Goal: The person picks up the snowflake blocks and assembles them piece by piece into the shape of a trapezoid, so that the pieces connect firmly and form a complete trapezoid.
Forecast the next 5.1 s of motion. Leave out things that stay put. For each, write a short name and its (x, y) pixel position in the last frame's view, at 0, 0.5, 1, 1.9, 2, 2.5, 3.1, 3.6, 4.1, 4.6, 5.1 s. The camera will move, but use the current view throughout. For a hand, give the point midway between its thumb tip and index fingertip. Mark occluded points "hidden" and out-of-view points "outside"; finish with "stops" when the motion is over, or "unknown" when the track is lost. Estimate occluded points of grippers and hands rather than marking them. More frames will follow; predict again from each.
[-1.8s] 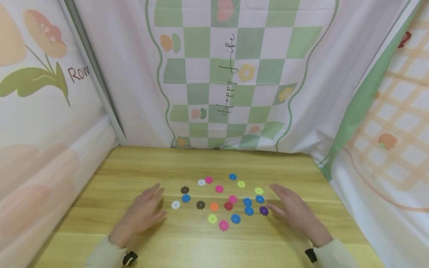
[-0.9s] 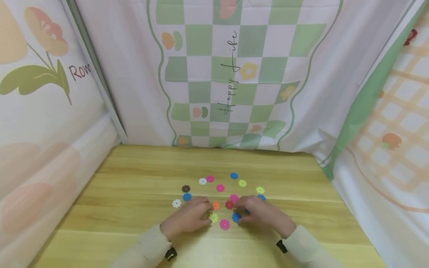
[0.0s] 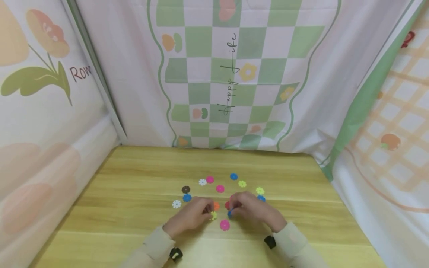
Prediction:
yellow snowflake block: (214, 215) (211, 199) (210, 192) (211, 193) (211, 194) (203, 194) (168, 181) (166, 181) (174, 184) (190, 186) (190, 184)
blue snowflake block: (230, 214) (224, 197) (220, 191) (218, 193) (218, 194) (211, 194) (174, 179) (173, 178) (181, 182) (197, 186) (197, 186)
white snowflake block: (176, 204) (176, 204) (176, 204) (176, 204) (176, 204) (176, 204) (176, 204) (176, 203) (190, 203) (207, 190) (210, 184)
left hand: (222, 215) (219, 200) (217, 194) (219, 195) (219, 196) (211, 195) (176, 182) (175, 182) (183, 186) (198, 188) (199, 187)
right hand: (238, 212) (234, 196) (231, 191) (227, 194) (228, 195) (223, 197) (195, 200) (183, 206) (196, 203) (215, 190) (218, 185)

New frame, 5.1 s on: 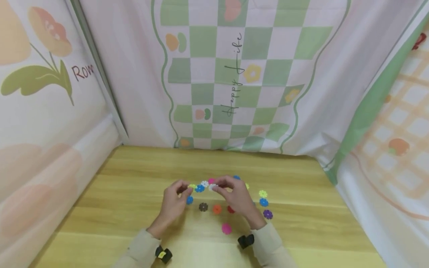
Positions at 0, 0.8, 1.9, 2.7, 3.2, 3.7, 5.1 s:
yellow snowflake block: (192, 186) (193, 190) (175, 178) (183, 183) (192, 189) (196, 191) (200, 194)
blue snowflake block: (199, 188) (200, 191) (181, 177) (189, 182) (199, 187) (202, 190) (207, 192)
white snowflake block: (212, 187) (207, 190) (188, 174) (196, 179) (205, 186) (209, 189) (214, 191)
blue snowflake block: (190, 200) (190, 200) (189, 199) (203, 194) (219, 184) (217, 187) (221, 189)
left hand: (201, 189) (202, 193) (184, 181) (192, 185) (200, 191) (204, 194) (209, 196)
right hand: (221, 187) (216, 191) (198, 201) (213, 194) (229, 185) (228, 188) (230, 190)

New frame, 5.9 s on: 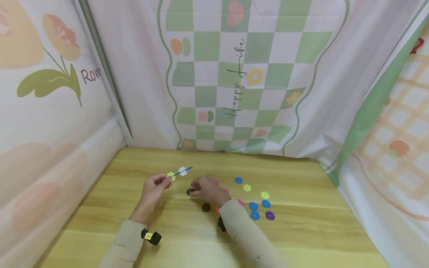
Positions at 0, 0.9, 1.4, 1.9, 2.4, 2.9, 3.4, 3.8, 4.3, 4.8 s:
yellow snowflake block: (171, 176) (185, 183) (192, 186) (194, 187) (196, 188) (195, 187) (198, 189) (199, 206) (193, 222) (188, 221)
blue snowflake block: (177, 174) (191, 183) (199, 187) (201, 188) (203, 189) (201, 188) (204, 190) (205, 203) (198, 217) (191, 214)
white snowflake block: (182, 171) (197, 181) (205, 187) (208, 188) (209, 190) (209, 188) (210, 189) (211, 200) (203, 212) (194, 207)
blue snowflake block: (188, 169) (202, 180) (212, 185) (216, 188) (217, 190) (215, 188) (217, 189) (217, 197) (207, 208) (198, 201)
brown snowflake block: (190, 192) (210, 190) (225, 184) (223, 187) (223, 189) (222, 187) (223, 188) (222, 194) (209, 200) (201, 194)
left hand: (180, 178) (195, 186) (202, 190) (204, 190) (206, 190) (205, 190) (207, 192) (209, 196) (217, 200) (208, 194)
right hand: (199, 192) (219, 190) (235, 183) (234, 187) (233, 188) (231, 187) (232, 187) (230, 192) (217, 199) (218, 198)

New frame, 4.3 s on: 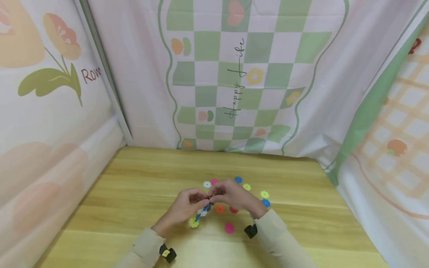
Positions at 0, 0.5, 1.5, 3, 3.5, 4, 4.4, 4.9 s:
yellow snowflake block: (194, 222) (188, 221) (190, 223) (194, 232) (195, 230) (196, 231) stops
white snowflake block: (203, 212) (194, 207) (196, 209) (198, 215) (196, 214) (197, 214) stops
blue snowflake block: (207, 208) (198, 201) (199, 201) (199, 208) stops
brown snowflake block: (210, 200) (201, 194) (202, 194) (202, 201) (200, 201) (200, 202) (201, 202) hidden
brown snowflake block: (206, 207) (206, 207) (210, 194) (208, 195) stops
orange snowflake block: (220, 209) (220, 209) (220, 209) (220, 209) (220, 209) (219, 210) (220, 197) (216, 189)
left hand: (217, 200) (208, 194) (209, 194) (215, 195) stops
right hand: (217, 199) (218, 198) (220, 194) (215, 196) (225, 201) (227, 209) (229, 195) (225, 187)

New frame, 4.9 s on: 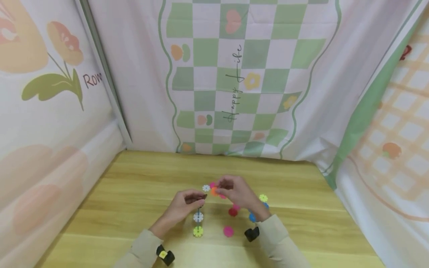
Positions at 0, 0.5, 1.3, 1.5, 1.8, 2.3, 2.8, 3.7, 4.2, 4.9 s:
yellow snowflake block: (198, 232) (199, 232) (200, 237) (200, 239) (200, 240) (201, 247) (201, 249) (200, 245) (200, 246) (197, 251)
blue snowflake block: (198, 225) (199, 225) (200, 230) (200, 231) (201, 232) (201, 238) (199, 240) (199, 237) (199, 238) (197, 241)
white snowflake block: (198, 217) (200, 218) (200, 222) (200, 223) (201, 224) (200, 230) (199, 232) (198, 228) (198, 230) (197, 233)
blue snowflake block: (199, 211) (200, 212) (201, 215) (201, 216) (201, 217) (200, 222) (198, 223) (197, 220) (197, 222) (197, 224)
brown snowflake block: (205, 197) (206, 197) hidden hidden hidden (203, 208) (201, 209) hidden hidden hidden
orange snowflake block: (214, 191) (210, 194) (211, 196) (211, 197) (211, 198) (208, 203) stops
white snowflake block: (206, 188) (206, 188) (206, 188) (206, 188) (206, 188) (206, 188) (206, 188) (206, 187) (211, 193) (210, 197)
right hand: (223, 190) (219, 192) (220, 194) (220, 195) (220, 196) (215, 200) (216, 187) (214, 187) (219, 192) (219, 197)

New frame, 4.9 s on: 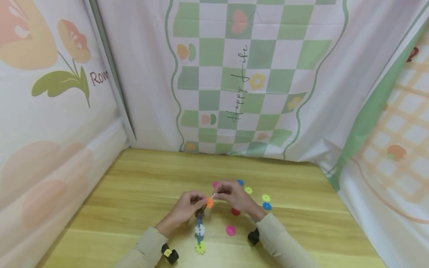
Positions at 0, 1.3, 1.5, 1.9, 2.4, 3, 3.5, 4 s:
yellow snowflake block: (200, 249) (199, 244) (200, 244) (201, 243) (201, 244) (200, 246) (199, 248) (206, 257)
blue snowflake block: (200, 239) (198, 235) (199, 236) (199, 235) (198, 236) (198, 238) (197, 240) (204, 247)
brown snowflake block: (200, 214) (198, 212) (199, 212) (197, 211) (196, 212) (196, 213) (194, 215) (197, 222)
orange snowflake block: (209, 203) (206, 199) (207, 199) (205, 198) (204, 201) (205, 203) (205, 204) (203, 209)
white snowflake block: (213, 196) (210, 193) (210, 194) (208, 192) (207, 193) (207, 195) (207, 196) (206, 201)
pink snowflake block: (215, 185) (215, 185) (215, 185) (215, 185) (214, 185) (213, 189) (211, 193) (209, 196)
right hand: (223, 196) (225, 188) (228, 184) (224, 186) (222, 183) (221, 188) (218, 190) (214, 192)

